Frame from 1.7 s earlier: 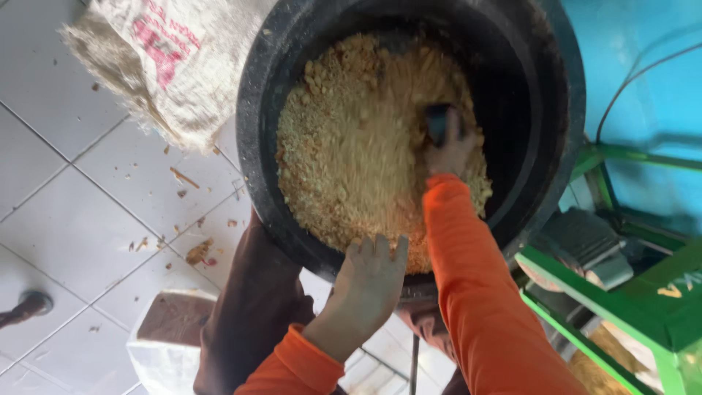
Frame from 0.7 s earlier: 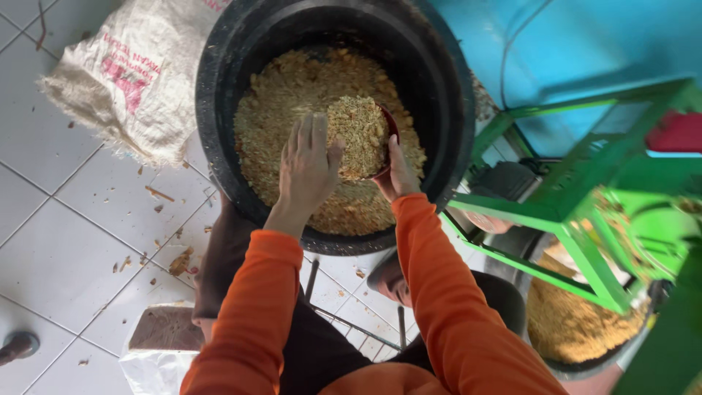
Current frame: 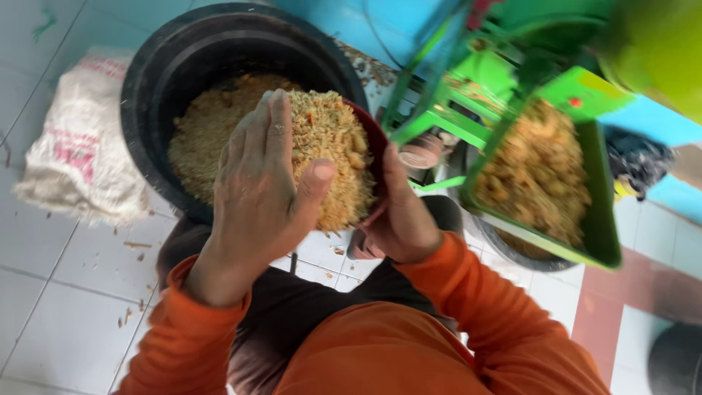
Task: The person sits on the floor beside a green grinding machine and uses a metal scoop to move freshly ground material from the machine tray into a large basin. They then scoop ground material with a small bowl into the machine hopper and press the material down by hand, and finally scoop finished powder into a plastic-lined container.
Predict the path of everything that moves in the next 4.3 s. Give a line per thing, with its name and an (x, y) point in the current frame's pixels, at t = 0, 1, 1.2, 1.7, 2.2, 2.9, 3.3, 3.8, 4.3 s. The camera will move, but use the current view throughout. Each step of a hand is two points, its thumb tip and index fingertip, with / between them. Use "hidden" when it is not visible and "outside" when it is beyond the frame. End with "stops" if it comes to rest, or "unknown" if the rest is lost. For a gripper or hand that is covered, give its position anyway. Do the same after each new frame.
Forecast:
small black bowl with red inside: (346, 162) (701, 192) outside (701, 187) outside (693, 169) outside outside outside
left hand: (326, 168)/(278, 97) (589, 98)/(557, 91) (580, 88)/(552, 87) (553, 103)/(528, 104) (546, 136)/(546, 118) (532, 168)/(558, 140) (523, 184)/(544, 165) (524, 180)/(547, 151) (576, 163)/(605, 113)
right hand: (396, 147)/(348, 136) (681, 174)/outside (639, 184)/(697, 151) (590, 186)/(674, 160) (592, 185)/(679, 162) (570, 186)/(659, 148) (585, 224)/(685, 194) (600, 248)/outside (627, 262)/outside

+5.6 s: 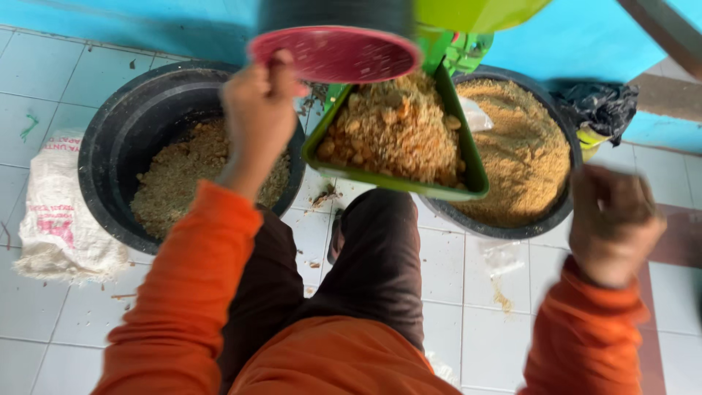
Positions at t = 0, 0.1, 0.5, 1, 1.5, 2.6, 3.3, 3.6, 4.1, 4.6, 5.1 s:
small black bowl with red inside: (335, 38) (303, 35) (187, 124) (182, 174) (226, 141) stops
left hand: (280, 57)/(290, 80) (254, 60)/(266, 82) (178, 152)/(184, 154) (185, 184)/(190, 187) (244, 119)/(254, 107) (371, 138)/(374, 111) (382, 127)/(382, 98) (391, 90)/(398, 69) (392, 47)/(409, 56) (384, 43)/(380, 44) (398, 78)/(397, 64)
right hand: (568, 182)/(571, 176) (561, 197)/(564, 187) (424, 177)/(428, 117) (399, 155)/(403, 115) (356, 141)/(371, 98) (401, 180)/(416, 135) (420, 146)/(430, 117) (407, 106)/(403, 95) (416, 116)/(420, 73) (545, 79)/(616, 63) (681, 216)/outside

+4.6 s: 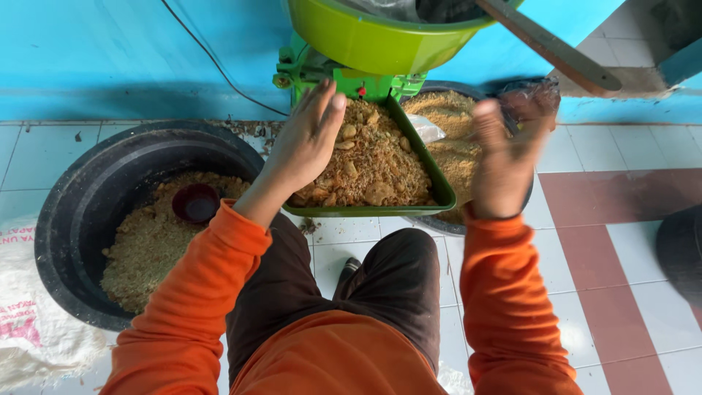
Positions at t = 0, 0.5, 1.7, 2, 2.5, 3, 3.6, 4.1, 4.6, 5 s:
long wooden spatula: (543, 42) hidden (446, 132) (451, 119) (424, 119) (419, 121) (408, 114) (441, 118) (419, 119) (422, 140)
left hand: (334, 95)/(329, 91) (351, 115)/(347, 101) (348, 119)/(349, 117) (345, 125)/(346, 120) (344, 126)/(347, 120) (345, 131)/(344, 127) (341, 133)/(339, 129) (339, 132)/(337, 130) (344, 135)/(346, 130) (352, 138)/(360, 126)
right hand: (475, 105)/(525, 83) (598, 204)/(678, 163) (453, 116)/(485, 117) (463, 94)/(495, 98) (437, 104)/(469, 101) (435, 108)/(466, 107) (426, 105)/(459, 97) (455, 104)/(486, 107) (440, 109)/(470, 105) (437, 140)/(466, 141)

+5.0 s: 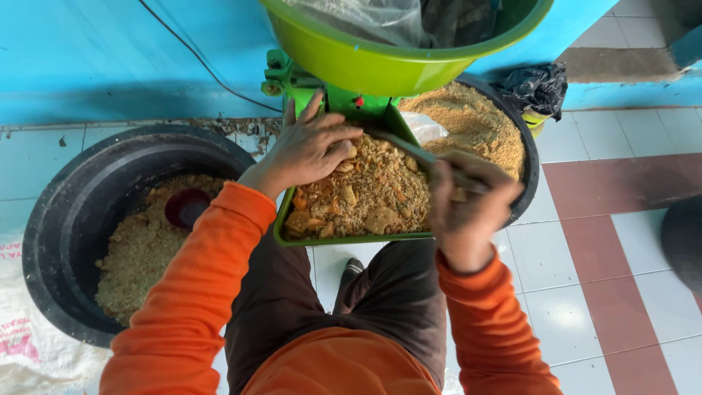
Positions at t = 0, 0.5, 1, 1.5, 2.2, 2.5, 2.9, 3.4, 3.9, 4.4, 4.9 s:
long wooden spatula: (426, 157) (430, 145) (409, 150) (407, 122) (418, 136) (431, 132) (414, 155) (429, 141) (409, 156) (423, 136) (410, 150)
left hand: (349, 150)/(357, 135) (346, 162)/(352, 148) (335, 152)/(332, 142) (332, 156)/(331, 150) (338, 160)/(335, 152) (340, 163)/(337, 155) (339, 163)/(340, 153) (342, 166)/(343, 158) (344, 170)/(344, 162) (348, 175)/(344, 163) (339, 151)/(331, 144)
right hand: (442, 162)/(476, 166) (454, 140)/(492, 135) (429, 165)/(459, 168) (425, 114)/(461, 104) (453, 138)/(486, 138) (451, 121)/(489, 113) (433, 171)/(465, 174) (458, 142)/(494, 140) (428, 178)/(455, 180) (461, 139)/(488, 137) (442, 170)/(467, 171)

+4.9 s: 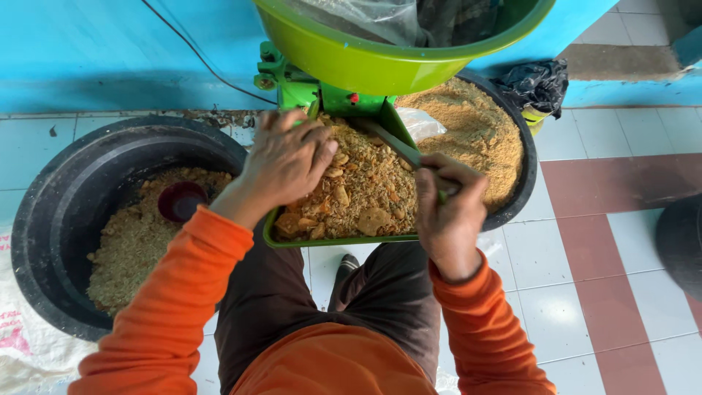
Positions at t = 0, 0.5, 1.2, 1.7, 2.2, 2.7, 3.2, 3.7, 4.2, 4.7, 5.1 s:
long wooden spatula: (406, 151) (388, 114) (394, 123) (399, 116) (403, 126) (410, 127) (390, 148) (420, 144) (399, 155) (453, 149) (455, 164)
left hand: (334, 150)/(326, 141) (320, 151)/(318, 156) (327, 131)/(307, 142) (321, 132)/(290, 146) (313, 137)/(332, 132) (300, 127)/(313, 125) (336, 197)/(332, 170) (349, 214)/(342, 179) stops
right hand: (438, 172)/(463, 175) (409, 101)/(445, 94) (420, 106)/(453, 102) (417, 107)/(447, 100) (425, 126)/(455, 117) (432, 119)/(462, 116) (409, 156)/(439, 149) (446, 143)/(474, 144) (421, 184)/(444, 184) (499, 150)/(532, 155) (492, 166)/(523, 176)

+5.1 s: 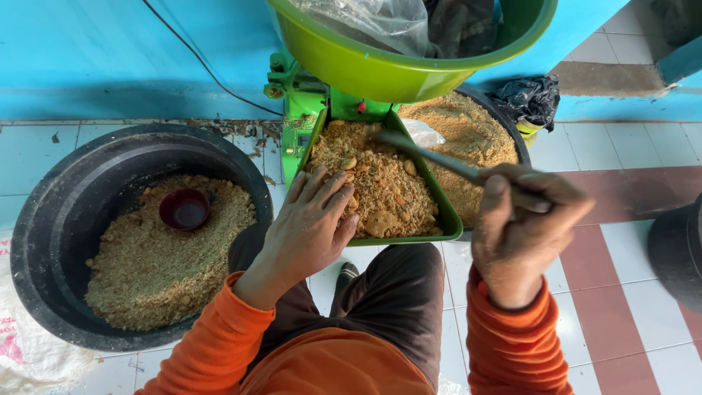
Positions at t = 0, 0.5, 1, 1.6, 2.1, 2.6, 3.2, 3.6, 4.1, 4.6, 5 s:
long wooden spatula: (461, 168) (420, 146) (415, 162) (452, 161) (427, 174) (429, 162) (416, 159) (423, 172) (408, 168) (432, 167) (425, 181)
right hand: (495, 169)/(524, 179) (450, 145)/(480, 138) (428, 168)/(454, 168) (489, 171)/(518, 176) (464, 185)/(491, 189) (457, 172)/(483, 169) (451, 167)/(478, 167) (447, 188)/(472, 190) (431, 200)/(450, 198) (467, 185)/(495, 179) (449, 201)/(469, 202)

